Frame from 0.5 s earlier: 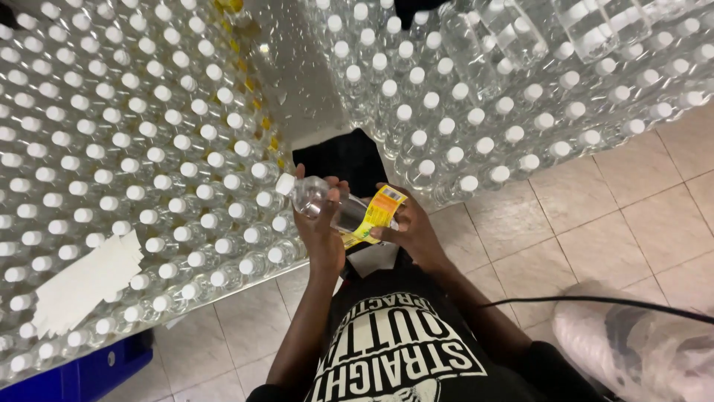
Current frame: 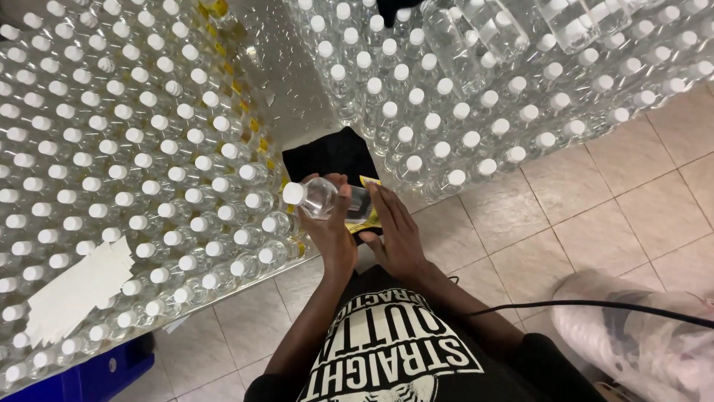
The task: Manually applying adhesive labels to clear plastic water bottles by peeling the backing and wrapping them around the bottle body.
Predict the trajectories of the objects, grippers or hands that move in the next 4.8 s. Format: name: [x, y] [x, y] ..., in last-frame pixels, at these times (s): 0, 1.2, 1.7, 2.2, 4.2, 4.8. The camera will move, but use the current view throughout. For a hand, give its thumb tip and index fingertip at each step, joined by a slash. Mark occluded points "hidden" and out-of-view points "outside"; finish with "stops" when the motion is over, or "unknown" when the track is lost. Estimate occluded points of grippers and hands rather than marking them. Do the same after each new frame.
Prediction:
clear plastic water bottle with white cap: [332, 201] [446, 168] [465, 211] [463, 232] hidden hidden
yellow adhesive label: [369, 207] [394, 177] [424, 185] [426, 202] hidden hidden
left hand: [349, 186]/[315, 176] [413, 211]/[393, 177] [433, 194]/[421, 175] [439, 200]/[427, 181] [374, 242]/[352, 210] [374, 245]/[354, 213]
right hand: [358, 237]/[370, 187] [421, 188]/[456, 153] [436, 234]/[466, 191] [456, 249]/[458, 214] unknown

